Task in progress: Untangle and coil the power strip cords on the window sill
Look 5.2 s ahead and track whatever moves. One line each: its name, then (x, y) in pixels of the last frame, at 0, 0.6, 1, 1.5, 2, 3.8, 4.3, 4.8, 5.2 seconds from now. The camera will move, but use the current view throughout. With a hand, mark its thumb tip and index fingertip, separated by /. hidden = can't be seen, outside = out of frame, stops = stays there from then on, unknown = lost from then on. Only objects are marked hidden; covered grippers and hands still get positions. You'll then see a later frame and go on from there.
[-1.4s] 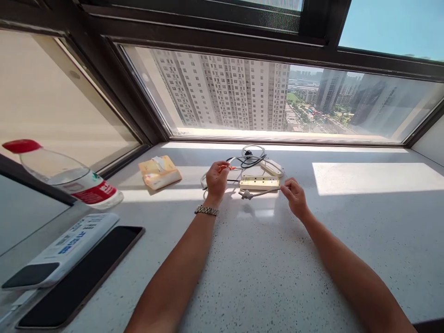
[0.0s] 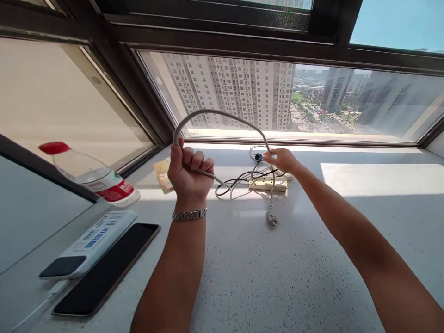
white power strip with grey cord: (279, 172) (280, 170) (280, 168) (280, 168) (282, 168) (283, 165) (282, 167) (291, 172) (319, 149)
pale yellow power strip with black cord: (268, 185) (268, 185) (268, 185) (268, 185) (268, 185) (236, 172) (252, 174) stops
left hand: (174, 141)/(179, 141) (228, 175)/(237, 177) (226, 184)/(222, 179) (240, 189)/(241, 187) (234, 179)/(230, 178) outside/(228, 15) unknown
right hand: (262, 158)/(265, 157) (273, 73)/(269, 73) (311, 120)/(302, 128) (297, 205)/(280, 206) (270, 260)/(265, 263) (237, 180)/(233, 172) (283, 178)/(283, 161) (289, 179)/(288, 171) (309, 151)/(318, 149)

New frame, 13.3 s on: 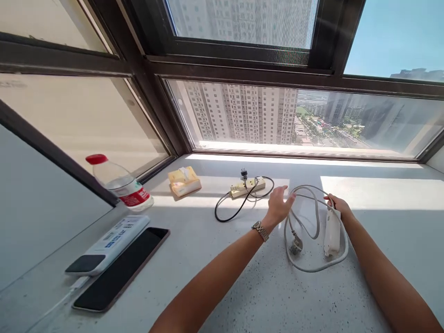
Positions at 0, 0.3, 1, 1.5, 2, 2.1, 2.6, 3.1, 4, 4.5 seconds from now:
white power strip with grey cord: (332, 231) (331, 234) (328, 232) (327, 235) (322, 242) (322, 242) (323, 245) (324, 245) (325, 245) (324, 242)
pale yellow power strip with black cord: (246, 188) (246, 187) (222, 174) stops
left hand: (292, 194)/(288, 189) (256, 196)/(256, 186) (278, 210)/(277, 195) (282, 241)/(289, 231) (272, 217)/(270, 218) (270, 218)/(269, 217) (276, 225)/(269, 226) (259, 208)/(260, 207) (287, 242)/(275, 241) (299, 259)/(298, 260)
right hand: (327, 192)/(325, 199) (329, 201)/(328, 208) (325, 200)/(326, 208) (347, 206)/(341, 217) (328, 213)/(324, 219) (326, 214)/(322, 219) (320, 216)/(319, 217) (319, 215)/(318, 208) (350, 205)/(351, 204) (377, 186)/(376, 184)

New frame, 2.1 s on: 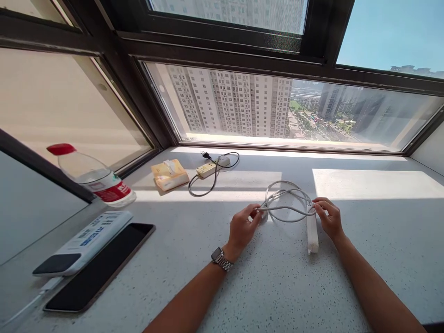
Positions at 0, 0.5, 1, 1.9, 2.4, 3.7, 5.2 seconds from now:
white power strip with grey cord: (312, 232) (313, 234) (314, 235) (315, 235) (313, 231) (324, 232) (332, 226)
left hand: (261, 211)/(261, 210) (267, 217)/(261, 219) (250, 200)/(251, 200) (278, 233)/(267, 232) (290, 249)/(289, 250) (214, 166)/(226, 164) (245, 162)/(247, 177)
right hand: (316, 205)/(313, 210) (311, 207)/(309, 208) (310, 206)/(309, 200) (340, 196)/(340, 195) (364, 177)/(364, 175) (335, 178)/(338, 184) (312, 184)/(315, 196)

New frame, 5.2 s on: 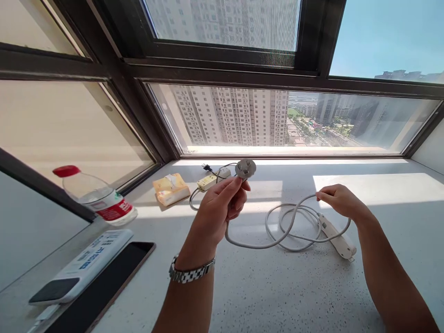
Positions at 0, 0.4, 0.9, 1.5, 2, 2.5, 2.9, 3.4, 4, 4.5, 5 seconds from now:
white power strip with grey cord: (337, 238) (341, 240) (346, 242) (340, 239) (341, 239) (326, 237) (333, 242) (338, 242) (345, 243) (340, 240) (348, 230)
left hand: (246, 177)/(248, 191) (297, 195)/(295, 210) (290, 192)/(281, 208) (248, 174)/(237, 190) (249, 173)/(245, 191) (81, 189)/(82, 232) (277, 202)/(253, 222) (333, 237)/(318, 236) (271, 191)/(270, 202) (203, 172)/(202, 188) (106, 203)/(109, 213)
right hand: (314, 193)/(318, 205) (307, 194)/(309, 203) (288, 213)/(284, 202) (280, 207)/(283, 225) (263, 237)/(272, 245) (286, 236)/(300, 231) (313, 180)/(315, 187) (328, 177)/(304, 181) (306, 205)/(290, 194) (238, 285)/(249, 286) (286, 229)/(302, 228)

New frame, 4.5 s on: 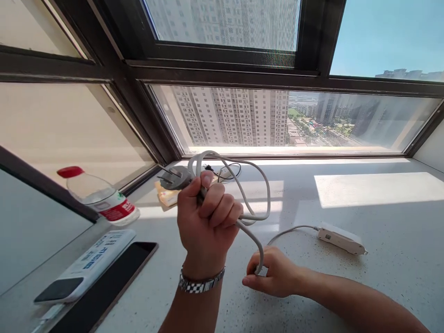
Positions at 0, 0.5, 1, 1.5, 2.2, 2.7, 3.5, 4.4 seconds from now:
white power strip with grey cord: (341, 240) (350, 230) (346, 240) (307, 247) (268, 246) (303, 292) (286, 265) (287, 203)
left hand: (204, 172)/(204, 188) (110, 202)/(113, 213) (302, 219)/(284, 231) (301, 206)/(296, 213) (269, 188)/(258, 207) (323, 238)/(307, 253) (305, 207)/(294, 213) (255, 175)/(243, 193)
right hand: (239, 285)/(250, 286) (288, 229)/(303, 227) (315, 184)/(313, 182) (323, 190)/(288, 181) (281, 205)/(288, 185) (296, 189)/(317, 165) (309, 186)/(316, 195) (300, 202)/(298, 202)

